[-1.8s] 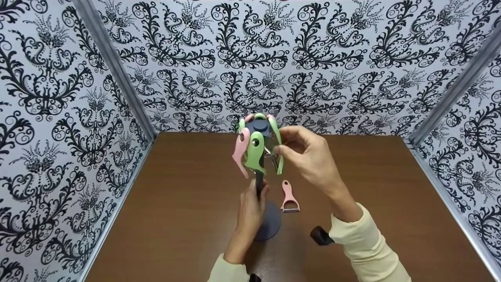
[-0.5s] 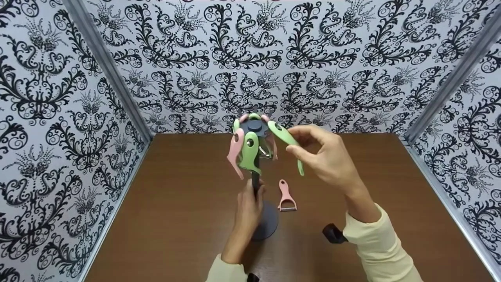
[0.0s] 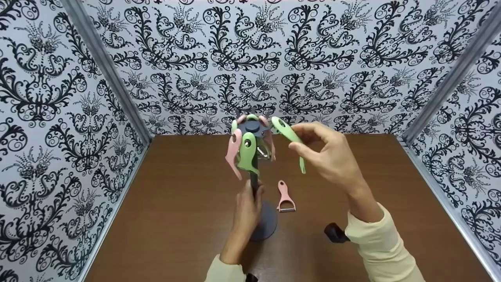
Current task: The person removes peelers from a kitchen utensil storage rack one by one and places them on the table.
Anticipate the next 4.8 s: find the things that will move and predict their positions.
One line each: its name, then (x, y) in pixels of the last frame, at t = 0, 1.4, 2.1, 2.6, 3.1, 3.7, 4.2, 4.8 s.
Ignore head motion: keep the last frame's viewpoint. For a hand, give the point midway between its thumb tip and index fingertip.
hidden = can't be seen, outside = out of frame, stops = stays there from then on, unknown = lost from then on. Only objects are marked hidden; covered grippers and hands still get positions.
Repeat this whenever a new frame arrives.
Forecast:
green peeler: (293, 139) (327, 151) (325, 165) (317, 179) (312, 190) (307, 201) (302, 212) (296, 224)
right hand: (292, 141) (325, 152) (324, 166) (317, 180) (312, 190) (306, 201) (301, 211) (295, 222)

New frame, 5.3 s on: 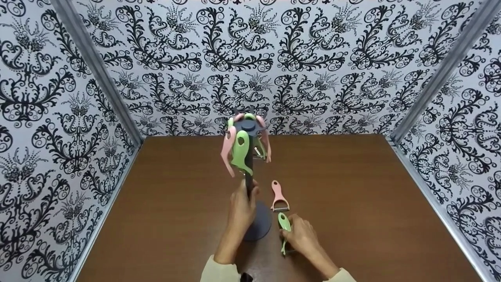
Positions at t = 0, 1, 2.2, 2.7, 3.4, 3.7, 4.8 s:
right hand: (286, 230) (284, 231) (286, 227) (288, 209) (285, 182) (286, 174) (286, 150)

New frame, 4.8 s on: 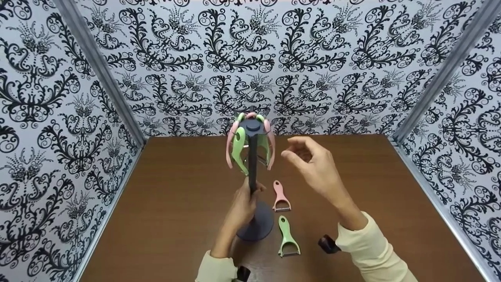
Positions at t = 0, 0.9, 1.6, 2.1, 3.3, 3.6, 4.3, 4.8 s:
pink peeler: (272, 143) (271, 144) (271, 146) (270, 147) (272, 147) (274, 148) (281, 147) (284, 148)
right hand: (287, 150) (273, 144) (271, 148) (269, 151) (271, 153) (274, 153) (280, 153) (283, 152)

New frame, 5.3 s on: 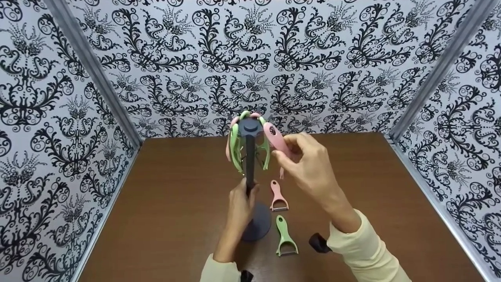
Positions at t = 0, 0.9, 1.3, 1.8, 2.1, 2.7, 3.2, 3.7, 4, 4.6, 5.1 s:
pink peeler: (280, 146) (287, 143) (296, 145) (304, 145) (309, 146) (314, 148) (317, 151) (318, 154) (318, 156) (317, 161) (316, 165)
right hand: (280, 151) (287, 148) (295, 149) (303, 149) (308, 149) (314, 152) (316, 155) (318, 157) (316, 158) (317, 163) (316, 167)

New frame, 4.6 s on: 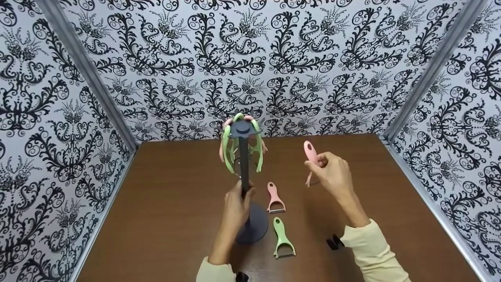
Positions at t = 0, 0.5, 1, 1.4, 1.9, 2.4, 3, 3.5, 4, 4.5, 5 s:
pink peeler: (313, 162) (312, 166) (310, 172) (307, 175) (305, 179) (303, 183) (301, 187) (299, 191) (298, 191) stops
right hand: (313, 164) (312, 168) (309, 173) (308, 176) (306, 181) (304, 186) (302, 190) (301, 195) (298, 195) stops

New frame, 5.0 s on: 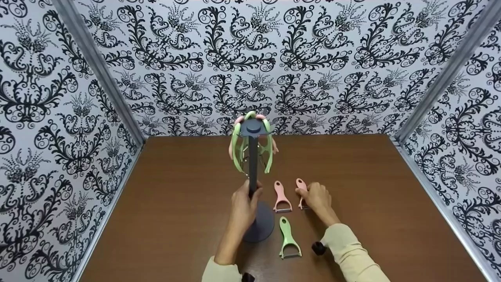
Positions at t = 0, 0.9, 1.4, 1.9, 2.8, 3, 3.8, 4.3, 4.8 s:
right hand: (303, 195) (302, 178) (298, 170) (297, 162) (284, 150) (279, 151) (268, 150) (265, 154) (268, 159)

